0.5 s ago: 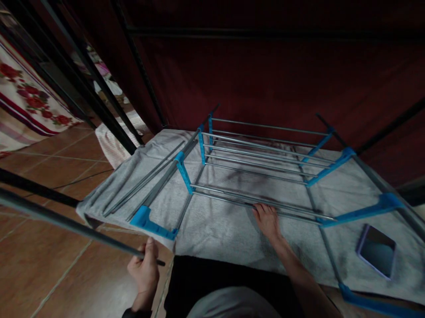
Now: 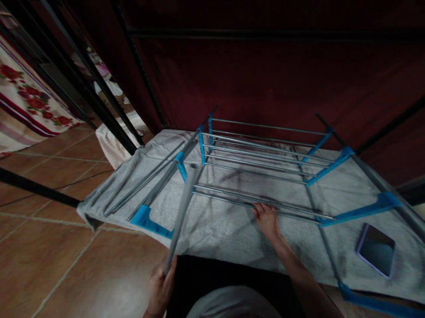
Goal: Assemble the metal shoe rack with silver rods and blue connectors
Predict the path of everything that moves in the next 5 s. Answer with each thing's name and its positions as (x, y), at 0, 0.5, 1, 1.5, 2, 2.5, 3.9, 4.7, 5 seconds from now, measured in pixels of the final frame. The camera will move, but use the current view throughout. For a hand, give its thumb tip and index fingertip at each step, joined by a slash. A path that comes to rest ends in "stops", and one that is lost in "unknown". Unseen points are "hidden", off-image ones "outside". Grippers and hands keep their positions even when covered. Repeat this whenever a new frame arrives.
silver metal rod: (181, 219) (219, 236) (222, 227) (225, 228) (226, 229) (229, 225) (254, 217) (254, 205) (256, 202)
left hand: (176, 261)/(177, 267) (194, 247)/(197, 244) (205, 235)/(206, 234) (206, 234)/(206, 234) (209, 233)/(208, 235) (214, 229)/(211, 232) (241, 218)/(235, 220) (243, 208)/(239, 207) (239, 203)/(244, 199)
right hand: (255, 210)/(253, 207) (257, 212)/(255, 204) (265, 222)/(257, 216) (264, 223)/(254, 215) (264, 219)/(255, 215) (269, 216)/(260, 211) (303, 216)/(293, 211) (289, 211)/(282, 203) (271, 207)/(267, 202)

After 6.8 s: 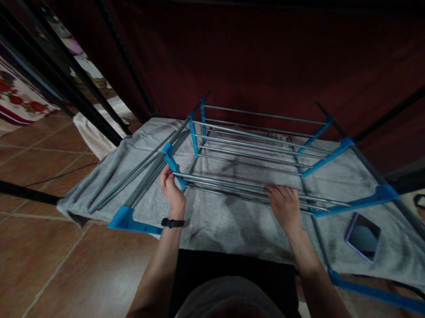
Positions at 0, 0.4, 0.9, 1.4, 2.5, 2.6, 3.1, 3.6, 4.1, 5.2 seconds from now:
left hand: (170, 176)/(172, 168) (158, 163)/(179, 164) unknown
right hand: (268, 193)/(265, 188) (267, 193)/(265, 188) (268, 193)/(265, 187) (226, 189)/(222, 179) (182, 174)/(180, 172) (182, 174)/(179, 172) (183, 173)/(181, 172) (182, 172)/(180, 171) (183, 172)/(180, 171) (193, 176)/(193, 168)

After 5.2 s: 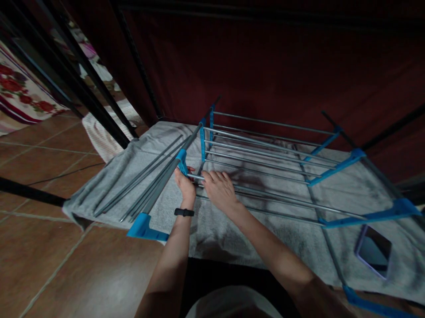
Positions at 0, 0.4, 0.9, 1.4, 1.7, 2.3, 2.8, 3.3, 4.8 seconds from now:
right hand: (203, 182)/(202, 174) (241, 191)/(241, 187) (240, 191)/(241, 192) (240, 191)/(241, 192) (240, 191)/(240, 189) (255, 195)/(253, 188) (264, 197)/(262, 191) stops

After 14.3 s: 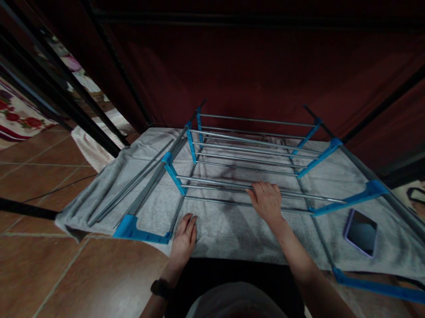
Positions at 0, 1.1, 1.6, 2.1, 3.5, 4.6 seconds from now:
silver metal rod: hidden hidden hidden hidden (170, 174) (157, 196)
left hand: (194, 228)/(198, 219) (136, 249)/(139, 247) unknown

